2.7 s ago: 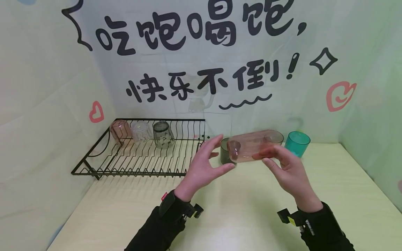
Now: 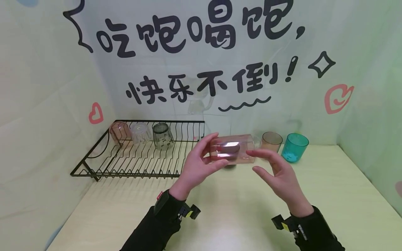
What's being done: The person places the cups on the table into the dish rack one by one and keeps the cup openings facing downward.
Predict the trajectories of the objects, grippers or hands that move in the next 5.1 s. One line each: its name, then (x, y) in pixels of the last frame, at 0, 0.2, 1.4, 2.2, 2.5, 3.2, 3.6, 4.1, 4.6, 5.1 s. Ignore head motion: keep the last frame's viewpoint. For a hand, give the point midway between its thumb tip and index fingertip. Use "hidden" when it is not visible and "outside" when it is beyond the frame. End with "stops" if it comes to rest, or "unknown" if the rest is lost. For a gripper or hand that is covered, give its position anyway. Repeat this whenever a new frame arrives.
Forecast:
pink translucent glass cup: (232, 149) (228, 148) (206, 142) (193, 136) (191, 135) (187, 131) stops
left hand: (219, 146) (215, 145) (197, 139) (186, 132) (184, 130) (182, 125) (183, 124) (184, 125) (186, 127) (187, 130)
right hand: (249, 159) (251, 159) (264, 159) (267, 166) (270, 167) (273, 168) (272, 171) (270, 174) stops

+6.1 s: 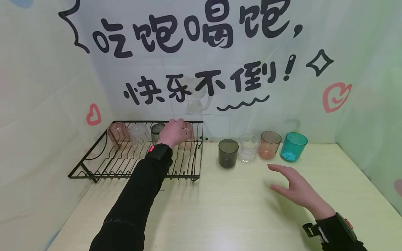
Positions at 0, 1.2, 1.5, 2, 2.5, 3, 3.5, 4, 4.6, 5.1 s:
teal glass cup: (293, 147) (293, 147) (293, 147) (293, 147) (293, 147) (293, 147) (293, 147) (293, 147) (296, 148) (301, 152)
left hand: (185, 126) (193, 139) (197, 138) (201, 145) (207, 152) (210, 154) (211, 155) (214, 161) (217, 167) unknown
right hand: (264, 174) (271, 167) (275, 165) (281, 158) (288, 152) (288, 146) (286, 145) (284, 146) (289, 152) (293, 159)

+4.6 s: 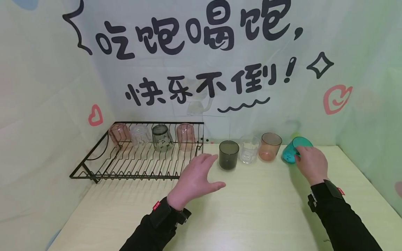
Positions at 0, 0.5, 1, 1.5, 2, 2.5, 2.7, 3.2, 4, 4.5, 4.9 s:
teal glass cup: (296, 150) (302, 154) (298, 158) (289, 157) (278, 154) (269, 152) (265, 151) (258, 150) (245, 152) (242, 153) (241, 153)
right hand: (290, 153) (293, 161) (294, 165) (287, 165) (280, 162) (272, 158) (270, 157) (263, 157) (254, 159) (251, 160) (250, 160)

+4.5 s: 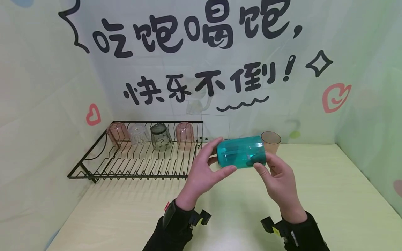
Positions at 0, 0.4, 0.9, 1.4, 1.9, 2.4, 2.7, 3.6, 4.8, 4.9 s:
teal glass cup: (241, 152) (241, 152) (239, 152) (237, 152) (232, 149) (227, 147) (226, 146) (223, 147) (204, 145) (200, 145)
left hand: (225, 151) (226, 151) (225, 150) (223, 149) (218, 146) (213, 145) (212, 144) (212, 144) (194, 141) (191, 141)

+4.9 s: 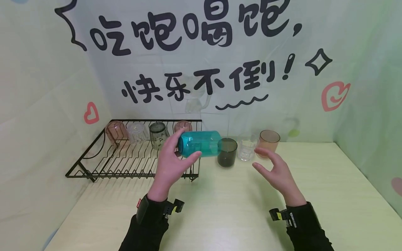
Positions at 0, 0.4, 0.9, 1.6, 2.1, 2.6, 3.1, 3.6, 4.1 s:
teal glass cup: (200, 144) (189, 143) (175, 143) (156, 147) (146, 148) (132, 150) (119, 153) (111, 157) (109, 158)
left hand: (190, 139) (179, 140) (166, 140) (150, 141) (140, 143) (126, 143) (115, 145) (107, 149) (106, 149)
right hand: (250, 156) (251, 156) (256, 156) (264, 156) (267, 156) (270, 156) stops

